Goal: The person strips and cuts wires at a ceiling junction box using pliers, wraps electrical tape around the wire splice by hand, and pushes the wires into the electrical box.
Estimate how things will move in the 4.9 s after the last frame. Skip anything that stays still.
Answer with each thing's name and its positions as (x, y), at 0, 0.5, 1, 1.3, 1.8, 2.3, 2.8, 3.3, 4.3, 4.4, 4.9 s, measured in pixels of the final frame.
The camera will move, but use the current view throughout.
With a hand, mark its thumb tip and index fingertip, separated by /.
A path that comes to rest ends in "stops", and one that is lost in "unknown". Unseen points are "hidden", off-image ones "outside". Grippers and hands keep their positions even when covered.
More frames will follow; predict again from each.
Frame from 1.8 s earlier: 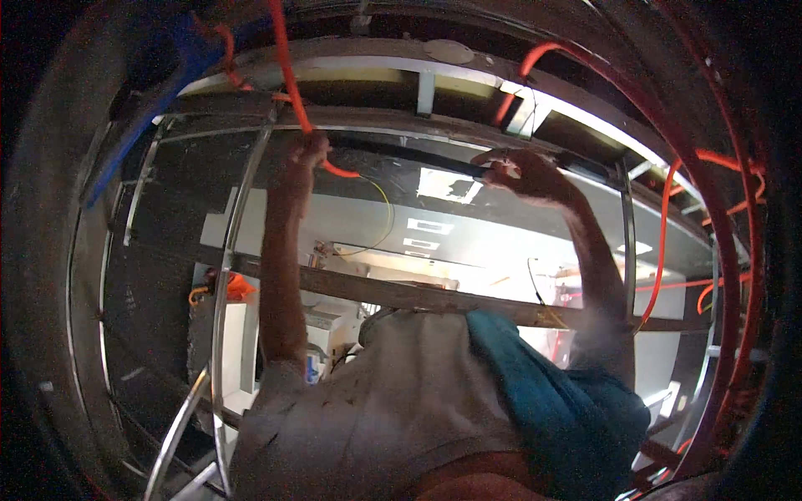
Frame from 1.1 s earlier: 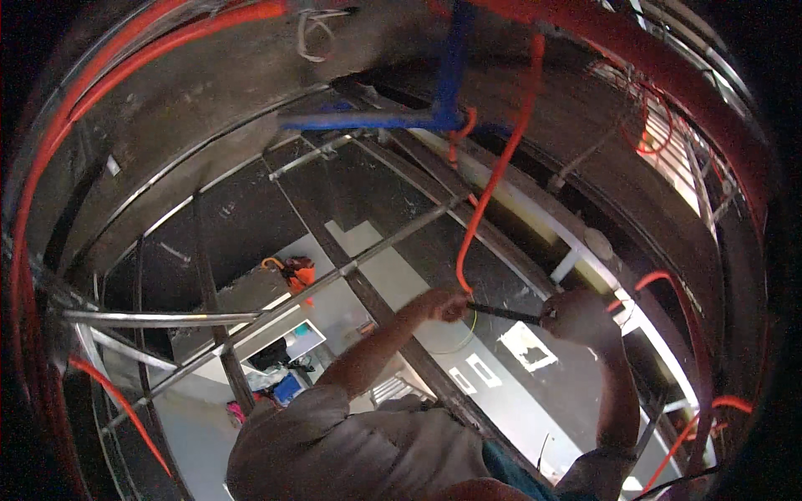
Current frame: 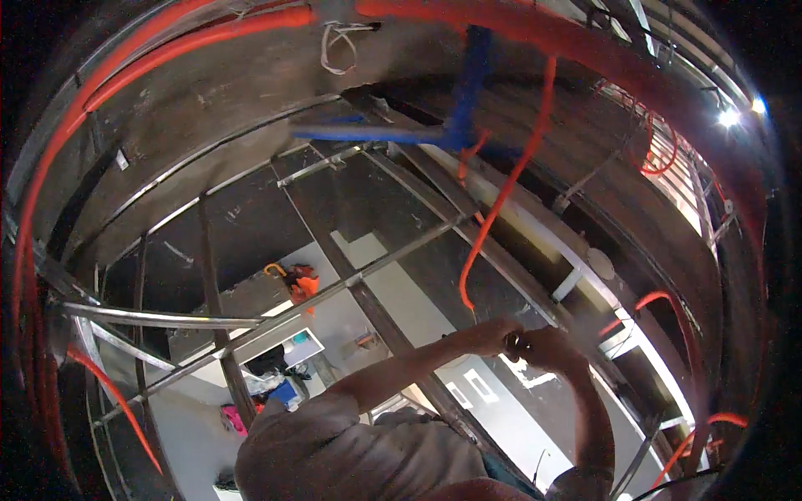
black electrical tape roll: (519, 344) (538, 375) (560, 377) (547, 340) (597, 360) (589, 352) hidden hidden hidden hidden hidden
strip of black electrical tape: (511, 347) (533, 368) (558, 371) (543, 334) (504, 355) (477, 369) (493, 331) (427, 236) (361, 104) (360, 102) (365, 124)
left hand: (515, 355)/(521, 347) (529, 380)/(531, 368) (553, 374)/(554, 366) (540, 347)/(539, 341) (504, 344)/(513, 339) (495, 350)/(507, 334) (502, 333)/(519, 294) (429, 262)/(432, 219) (325, 81)/(340, 57) (324, 79)/(344, 56) (332, 87)/(351, 65)
right hand: (520, 352)/(524, 350) (536, 381)/(538, 377) (559, 376)/(562, 379) (553, 343)/(554, 348) (593, 362)/(596, 356) (582, 356)/(590, 346) (558, 356)/(568, 342) (429, 247)/(426, 237) (349, 77)/(355, 77) (356, 68)/(353, 85) (347, 85)/(359, 82)

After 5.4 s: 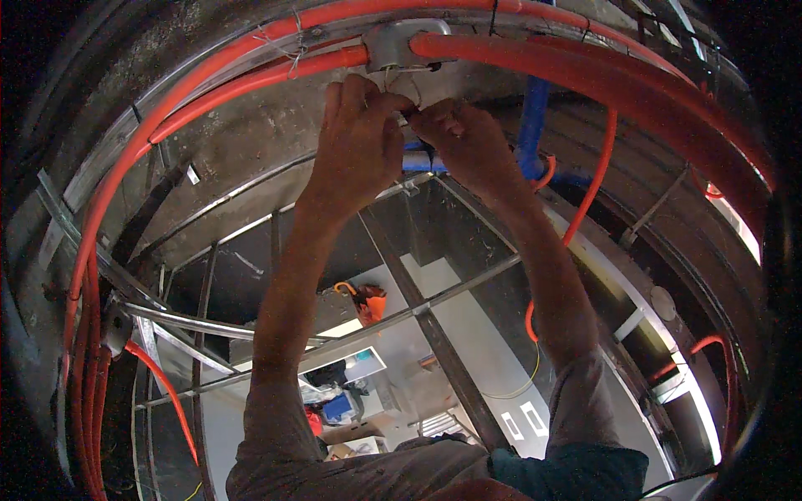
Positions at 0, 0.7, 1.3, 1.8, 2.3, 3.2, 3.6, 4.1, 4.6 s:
strip of black electrical tape: (425, 144) (427, 135) (418, 142) (416, 142) (424, 120) (422, 151) (422, 117) (419, 114) (408, 140)
left hand: (395, 125)/(406, 108) (416, 119)/(408, 111) (400, 130)/(407, 105) (397, 116)/(401, 95) (421, 158)/(425, 145) (400, 118)/(404, 104) (409, 115)/(405, 112) (409, 124)/(408, 114) (405, 118)/(406, 93)
right hand: (412, 130)/(421, 118) (424, 137)/(428, 140) (413, 113)/(414, 110) (408, 106)/(418, 84) (446, 129)/(439, 122) (414, 131)/(414, 124) (422, 137)/(429, 135) (426, 123)/(429, 122) (409, 105)/(415, 88)

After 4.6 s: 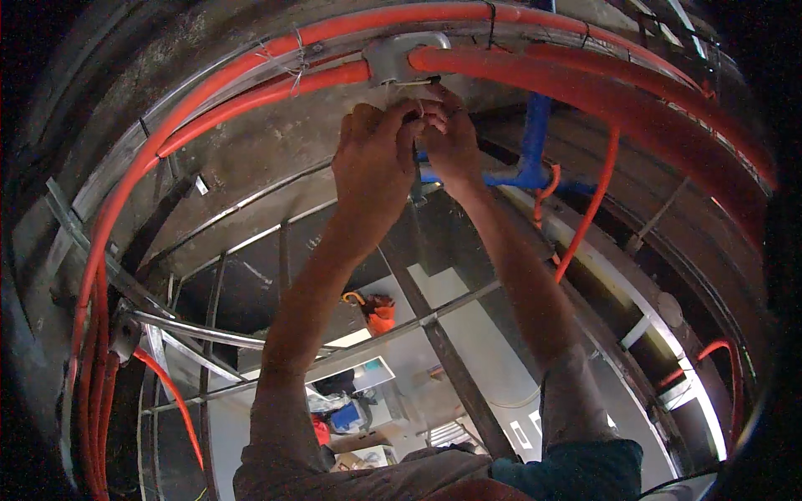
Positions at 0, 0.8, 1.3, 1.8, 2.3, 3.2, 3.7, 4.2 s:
strip of black electrical tape: (416, 153) (430, 141) (431, 145) (431, 129) (427, 129) (434, 129) (438, 130) (439, 147)
left hand: (412, 131)/(413, 106) (466, 220)/(470, 206) (403, 134)/(411, 111) (412, 131)/(419, 117) (412, 133)/(417, 120) (417, 124)/(421, 106) (469, 194)/(483, 176) (399, 142)/(410, 108)
right hand: (416, 117)/(422, 100) (444, 136)/(427, 147) (426, 146)/(420, 141) (439, 143)/(445, 139) (442, 132)/(442, 138) (418, 119)/(413, 100) (463, 114)/(436, 127) (443, 122)/(430, 131)

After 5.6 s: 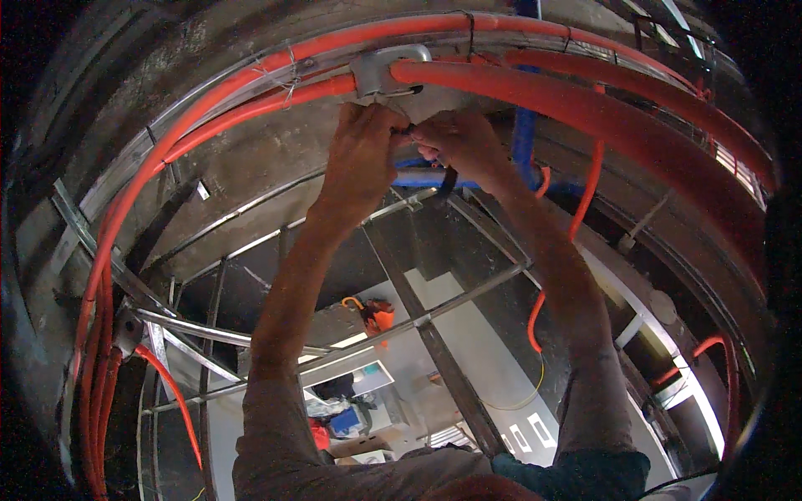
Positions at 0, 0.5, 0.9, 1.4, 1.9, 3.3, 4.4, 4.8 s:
strip of black electrical tape: (445, 175) (419, 163) (402, 126) (427, 158) (446, 174) (406, 137) (445, 175) (419, 135)
left hand: (397, 136)/(400, 125) (390, 140)/(384, 108) (399, 136)/(398, 121) (452, 241)/(462, 226) (394, 137)/(398, 119) (391, 137)/(394, 117) (406, 163)/(414, 144) (392, 138)/(402, 124)
right hand: (417, 143)/(419, 142) (396, 131)/(390, 123) (414, 132)/(413, 111) (433, 120)/(412, 141) (418, 146)/(421, 150) (401, 128)/(404, 110) (414, 142)/(410, 149) (420, 146)/(420, 159)

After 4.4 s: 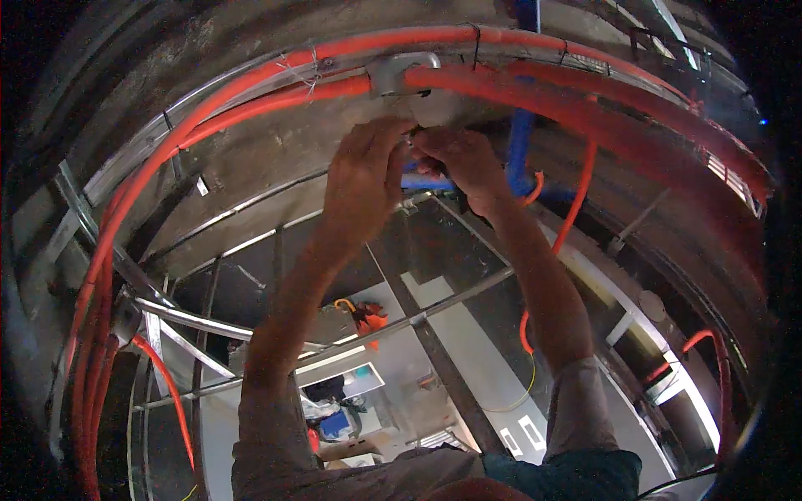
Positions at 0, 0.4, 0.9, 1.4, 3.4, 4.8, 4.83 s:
strip of black electrical tape: (446, 173) (423, 136) (429, 164) (422, 138) hidden (439, 183) (439, 182)
left hand: (412, 160)/(420, 143) (398, 138)/(407, 125) (394, 138)/(403, 127) (401, 136)/(408, 125) (424, 128)/(426, 90) (399, 138)/(406, 129) (399, 138)/(406, 128)
right hand: (418, 142)/(414, 148) (424, 146)/(423, 158) (424, 154)/(419, 163) (444, 139)/(443, 162) (437, 144)/(412, 116) (426, 161)/(424, 167) (427, 162)/(424, 169)

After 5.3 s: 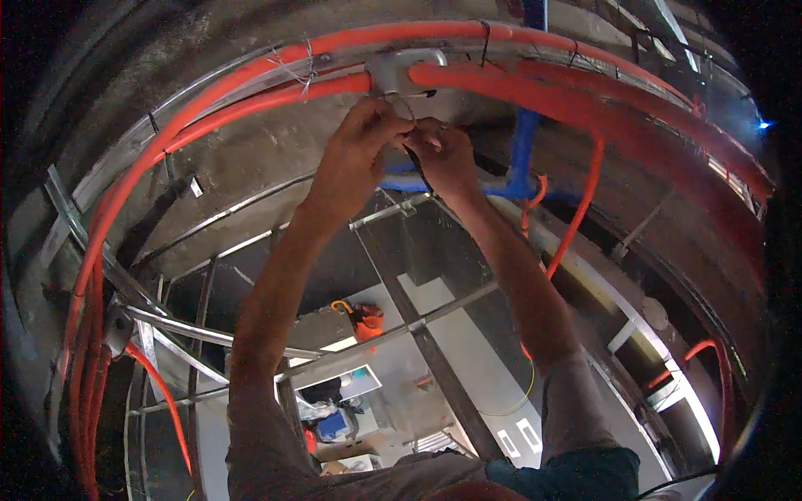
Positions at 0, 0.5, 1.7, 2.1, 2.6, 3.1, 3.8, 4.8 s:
strip of black electrical tape: (417, 163) (414, 130) (435, 181) (438, 192) (422, 160) (414, 155) hidden hidden
left hand: (378, 144)/(404, 122) (392, 142)/(413, 113) (419, 135)/(416, 131) (416, 136)/(413, 131) (399, 159)/(416, 131) (397, 144)/(408, 111) (408, 194)/(426, 172) (403, 132)/(404, 124)
right hand: (409, 137)/(405, 136) (421, 133)/(420, 111) (423, 162)/(425, 170) (430, 169)/(424, 177) (419, 134)/(415, 135) (408, 134)/(406, 122) (415, 172)/(410, 148) (406, 152)/(403, 172)

